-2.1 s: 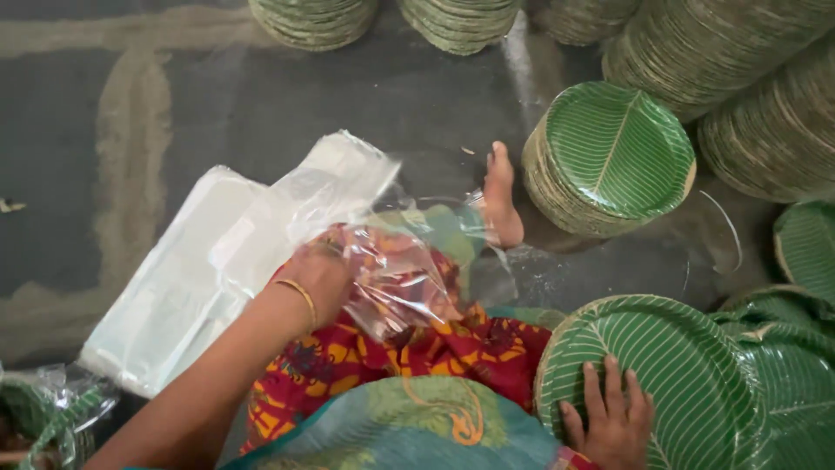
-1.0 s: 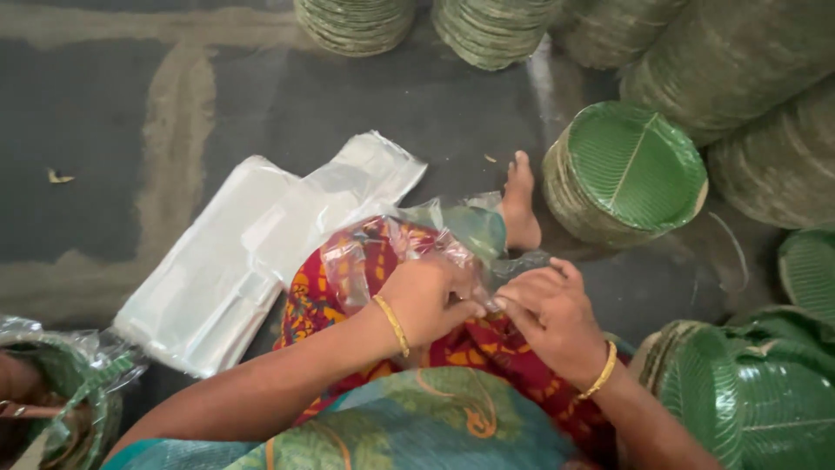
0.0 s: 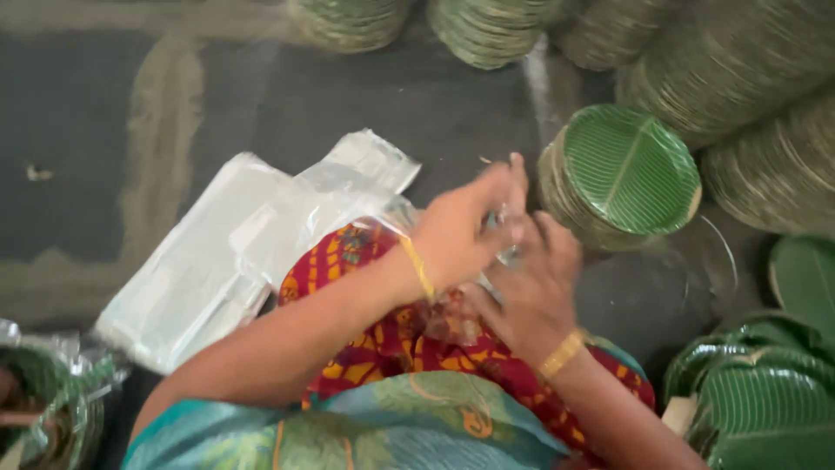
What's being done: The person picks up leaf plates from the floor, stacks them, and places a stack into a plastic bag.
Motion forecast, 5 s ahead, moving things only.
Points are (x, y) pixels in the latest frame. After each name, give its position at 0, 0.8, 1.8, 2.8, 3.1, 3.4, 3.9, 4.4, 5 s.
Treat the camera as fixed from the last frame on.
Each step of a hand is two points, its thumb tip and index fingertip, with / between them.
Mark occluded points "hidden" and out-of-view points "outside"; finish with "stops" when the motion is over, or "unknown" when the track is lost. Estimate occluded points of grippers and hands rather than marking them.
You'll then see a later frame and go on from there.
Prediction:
clear plastic bag: (431, 268) (570, 294) (561, 313) (521, 289) (515, 315) (499, 306) outside hidden hidden
stack of green leaf plates: (757, 418) (757, 418) (816, 461) (561, 302) (585, 327) (570, 361) hidden hidden hidden
left hand: (508, 229)/(506, 203) (512, 312)/(518, 280) (531, 376)/(557, 353) (395, 327)/(423, 309) (383, 282)/(384, 246) (485, 331)/(500, 300) (425, 219)/(421, 210) (464, 258)/(464, 244) (485, 321)/(487, 313)
right hand: (475, 280)/(482, 249) (687, 411)/(745, 385) (591, 337)/(656, 302) (593, 439)/(596, 439) (709, 440)/(718, 433) (539, 397)/(562, 354) outside unknown

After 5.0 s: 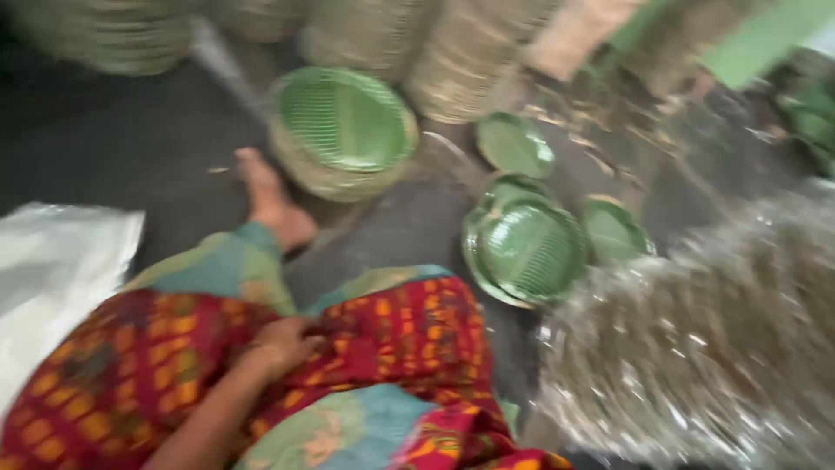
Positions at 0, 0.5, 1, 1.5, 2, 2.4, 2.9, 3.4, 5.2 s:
stack of green leaf plates: (342, 120) (360, 135) (372, 135) (305, 275) (295, 289) (310, 286) outside (125, 370) (328, 286)
green leaf plate: hidden hidden hidden hidden hidden hidden (227, 348) (559, 255) (534, 253)
left hand: (320, 339)/(319, 329) (283, 299)/(295, 300) (297, 300)/(309, 302) (277, 274)/(253, 230) (203, 315)/(173, 266) (222, 323)/(198, 310) outside outside (241, 320)/(223, 308)

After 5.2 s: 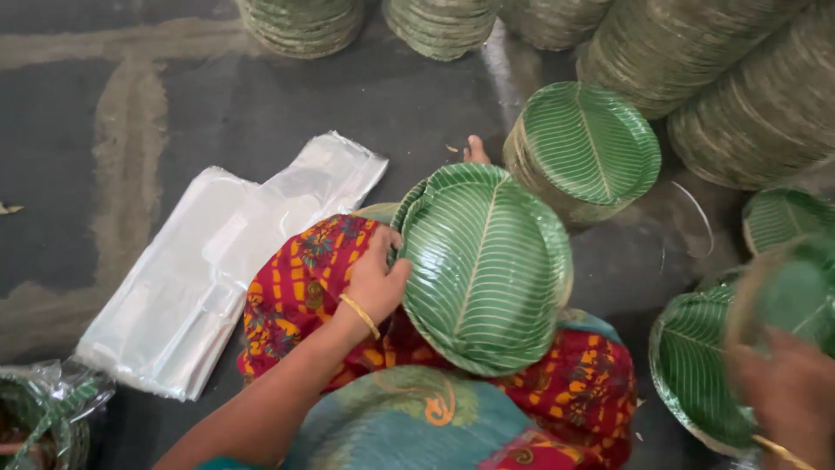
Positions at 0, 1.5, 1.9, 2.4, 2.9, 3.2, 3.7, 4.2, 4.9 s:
stack of green leaf plates: (483, 268) (628, 381) (632, 382) (622, 370) (622, 369) (621, 368) (617, 370) (611, 393) (556, 321)
left hand: (406, 262)/(398, 246) (548, 315)/(552, 303) (560, 351)/(546, 295) (567, 325)/(562, 268) (570, 317)/(544, 303) (545, 290)/(547, 282) (544, 318)/(550, 287) (527, 328)/(540, 297) (488, 278)/(507, 237)
right hand: (724, 350)/(752, 333) (543, 362)/(567, 313) (563, 312)/(596, 277) (587, 298)/(621, 277) (594, 293)/(628, 281) (597, 295)/(630, 284) (597, 296)/(631, 287) (569, 319)/(591, 282) (648, 287)/(646, 298)

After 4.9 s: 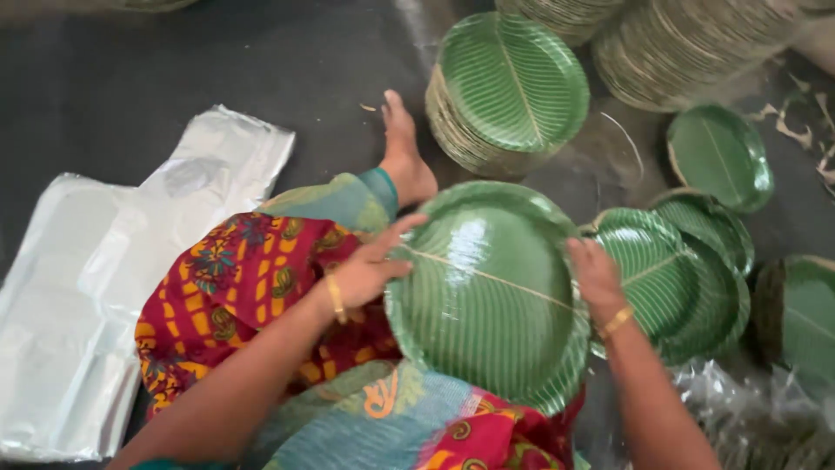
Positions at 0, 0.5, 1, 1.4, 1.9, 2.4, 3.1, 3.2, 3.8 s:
stack of green leaf plates: (488, 298) (405, 235) (380, 237) (397, 216) (390, 218) (450, 239) (581, 314) (570, 320) (581, 319)
green leaf plate: (513, 81) (486, 71) (425, 158) (373, 194) (367, 203) hidden hidden hidden hidden
green leaf plate: hidden hidden (451, 67) (463, 68) (444, 72) (411, 230) (591, 311) (578, 316) (588, 317)
left hand: (408, 271)/(423, 220) (340, 242)/(330, 199) (348, 232)/(328, 195) (342, 232)/(331, 190) (342, 230)/(319, 184) (379, 227)/(380, 203) (517, 273)/(509, 256) (514, 260)/(509, 247) (539, 300)/(521, 272)
right hand: (573, 244)/(572, 253) (475, 135)/(479, 131) (428, 257)/(424, 250) (472, 135)/(475, 127) (477, 148)/(478, 145) (415, 315)/(396, 270) (529, 294)/(544, 254) (521, 317)/(534, 271) (547, 291)/(562, 259)

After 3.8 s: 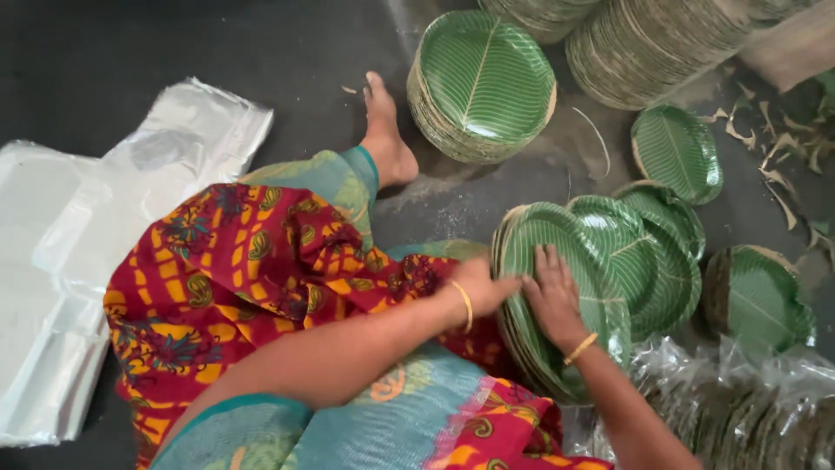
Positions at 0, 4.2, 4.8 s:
left hand: (520, 285)/(503, 259) (68, 225)/(74, 228) (83, 211)/(82, 213)

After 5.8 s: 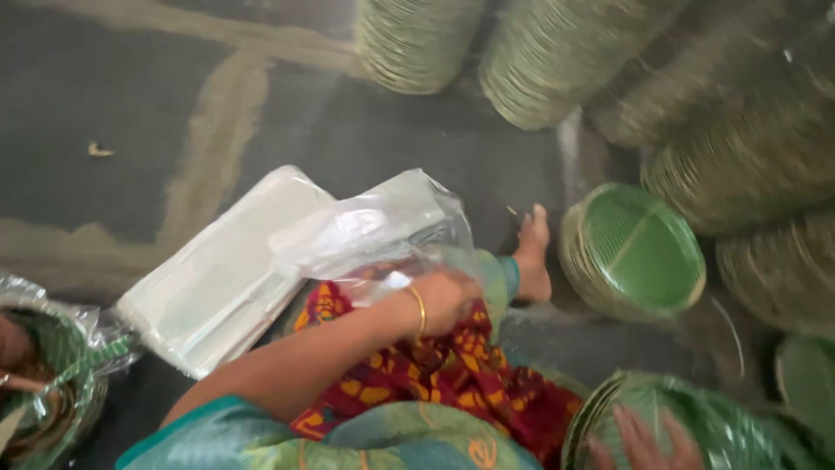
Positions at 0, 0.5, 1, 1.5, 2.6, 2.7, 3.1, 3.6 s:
stack of green leaf plates: (652, 428) outside stops
clear plastic bag: (385, 248) (444, 349) (435, 347) (462, 367) (484, 383) (476, 377) (465, 371) (476, 376)
left hand: (466, 308)/(477, 295) (426, 401)/(448, 379) (513, 418)/(500, 414) (506, 276)/(501, 274) (552, 410)/(540, 399) (557, 413)/(536, 400) (546, 408)/(528, 389) (523, 334)/(519, 326)
right hand: (607, 447)/(600, 428) (562, 419)/(567, 417) (565, 413)/(567, 409) (510, 459)/(510, 454) (612, 402)/(623, 365) (584, 416)/(583, 403) (581, 409)/(579, 396) (542, 428)/(548, 426)

